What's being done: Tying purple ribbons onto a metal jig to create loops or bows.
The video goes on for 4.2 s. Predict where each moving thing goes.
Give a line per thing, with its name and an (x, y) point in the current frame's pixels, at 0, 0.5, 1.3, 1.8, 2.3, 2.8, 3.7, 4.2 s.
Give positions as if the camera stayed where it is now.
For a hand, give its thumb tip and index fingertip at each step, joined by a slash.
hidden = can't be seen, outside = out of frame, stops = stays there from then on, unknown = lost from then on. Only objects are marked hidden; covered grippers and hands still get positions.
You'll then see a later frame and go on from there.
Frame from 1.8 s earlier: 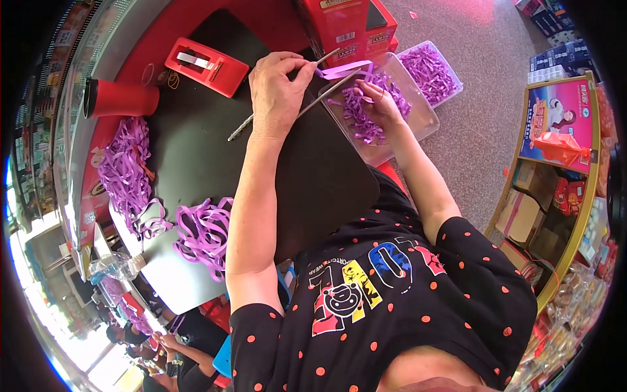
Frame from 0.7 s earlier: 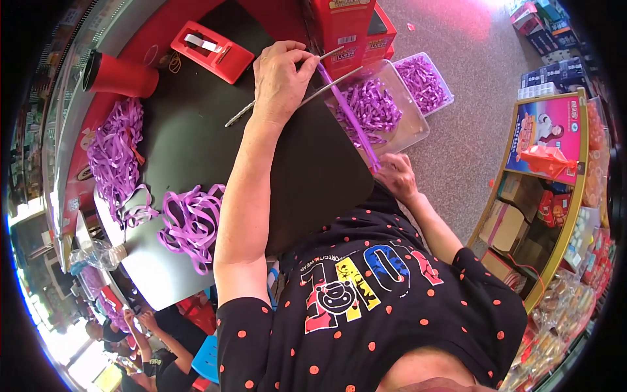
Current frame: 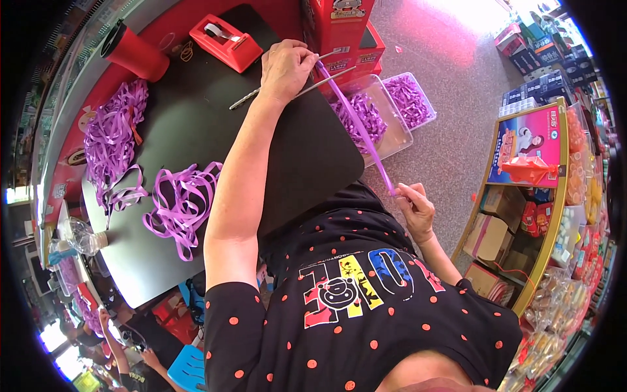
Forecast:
purple ribbon: (357, 124) (366, 77) (300, 17) (302, 37) (337, 79) (333, 89) (340, 82) (316, 54)
left hand: (316, 58)/(312, 58) (319, 55)/(315, 56) (318, 64)/(316, 64) (314, 71)/(315, 64) stops
right hand: (397, 201)/(399, 187) (474, 107)/(453, 44) outside outside (298, 40)/(289, 36) (376, 132)/(369, 120) (381, 92)/(381, 68) (321, 2)/(303, 4)

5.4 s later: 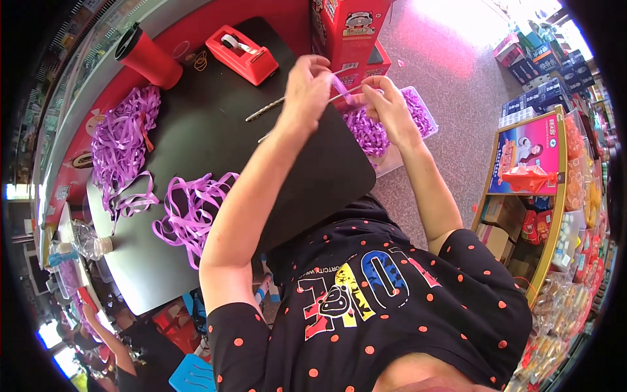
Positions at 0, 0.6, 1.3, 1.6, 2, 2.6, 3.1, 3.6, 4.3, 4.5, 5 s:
small piece of clear tape: hidden hidden hidden (250, 42) (254, 34) (268, 49) (329, 55) (370, 104) (379, 98) (370, 82) (340, 89)
left hand: (330, 77)/(328, 66) (339, 89)/(362, 88) (335, 94)/(352, 91) (343, 89)/(364, 83) (344, 89)/(362, 87) (344, 87)/(366, 80) (355, 93)/(362, 90) (370, 102)/(352, 92) (374, 103)/(349, 90) (375, 104)/(348, 95) (375, 103)/(355, 90)
right hand: (366, 85)/(364, 86) (368, 74)/(363, 78) (287, 27)/(282, 24) (250, 39)/(257, 43) (256, 33)/(264, 37) (271, 52)/(278, 56) (327, 54)/(331, 65) (376, 102)/(377, 101) (385, 103)/(382, 101) (375, 80)/(372, 79) (340, 85)/(348, 86)

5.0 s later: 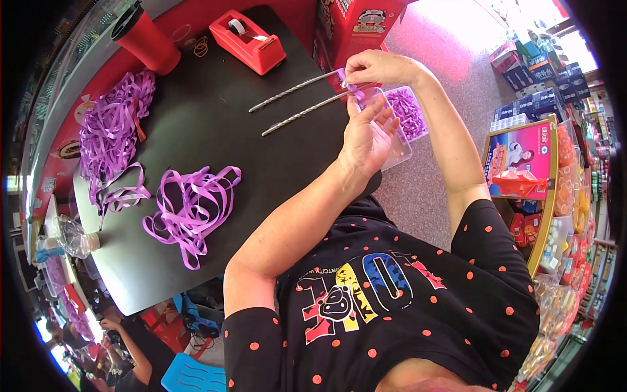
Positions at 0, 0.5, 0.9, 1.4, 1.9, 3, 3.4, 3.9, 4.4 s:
left hand: (383, 101)/(361, 87) (383, 106)/(360, 87) (379, 111)/(359, 90) (379, 113)/(361, 92) (381, 116)/(354, 91) (374, 113)/(358, 90) (376, 113)/(358, 91) (374, 115)/(359, 93) (380, 113)/(363, 87)
right hand: (347, 80)/(353, 82) (355, 80)/(358, 81) (346, 88)/(326, 87) (350, 83)/(339, 90) (355, 75)/(356, 83) (341, 89)/(336, 93) (332, 93)/(328, 103) (357, 80)/(360, 78) (351, 79)/(353, 79)

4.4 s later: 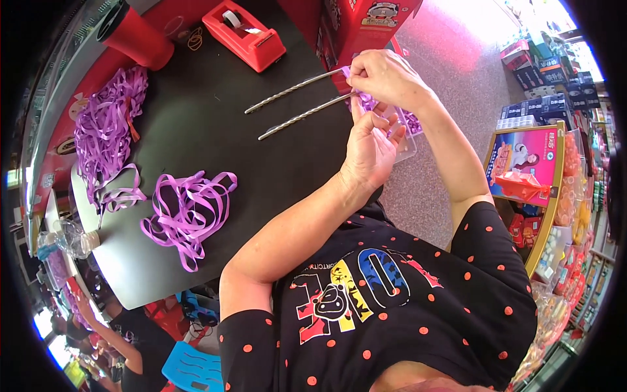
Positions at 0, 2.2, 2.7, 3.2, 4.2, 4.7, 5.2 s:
purple ribbon: hidden (191, 188) (88, 228) (380, 116) (359, 76) (353, 83) (352, 75)
left hand: (387, 119)/(370, 87) (188, 195)/(185, 195) (47, 238)/(49, 213) (426, 35)/(408, 38) (356, 60)/(345, 58) (346, 63)/(342, 59) (344, 66)/(342, 62)
right hand: (357, 78)/(359, 76) (395, 87)/(393, 78) (435, 105)/(429, 96) (429, 38)/(403, 16) (365, 72)/(358, 74) (357, 72)/(349, 74) (361, 72)/(350, 76)

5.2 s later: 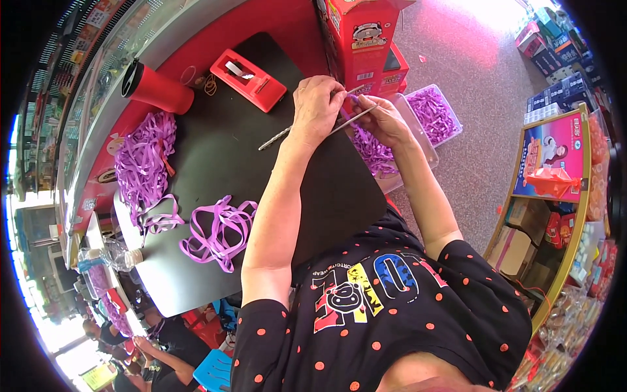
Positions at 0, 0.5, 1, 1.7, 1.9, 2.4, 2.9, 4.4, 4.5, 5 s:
purple ribbon: (354, 100) (348, 101) (347, 102) (350, 109) (350, 111) (351, 116) (355, 131) (370, 147) (370, 146) (375, 144)
right hand: (362, 95)/(353, 100) (355, 101)/(345, 102) (356, 103)/(346, 104) (357, 103)/(350, 102) (351, 103)/(348, 95) (362, 134)/(360, 128) (369, 164)/(368, 158) (401, 206)/(400, 191) (399, 204)/(399, 191) (398, 195)/(400, 190)

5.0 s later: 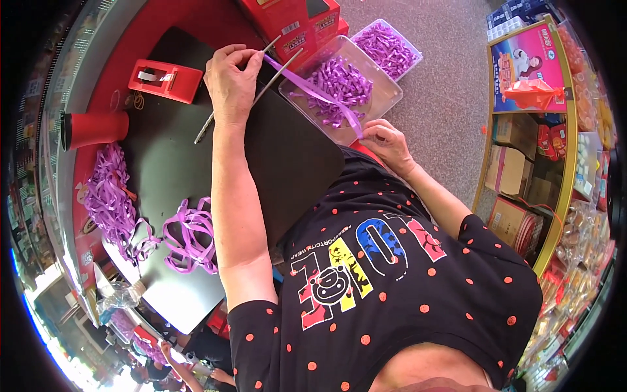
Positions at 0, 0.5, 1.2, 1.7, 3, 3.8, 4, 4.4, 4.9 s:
purple ribbon: (318, 93) (316, 82) (314, 77) (323, 88) (334, 106) (345, 98) (341, 103) (347, 98) (230, 15)
right hand: (363, 140)/(365, 133) (367, 106)/(370, 105) (367, 104)/(365, 92) (384, 127)/(381, 112) (409, 161)/(404, 151) (428, 146)/(417, 125) (420, 166)/(410, 147) (452, 163)/(445, 141) unknown

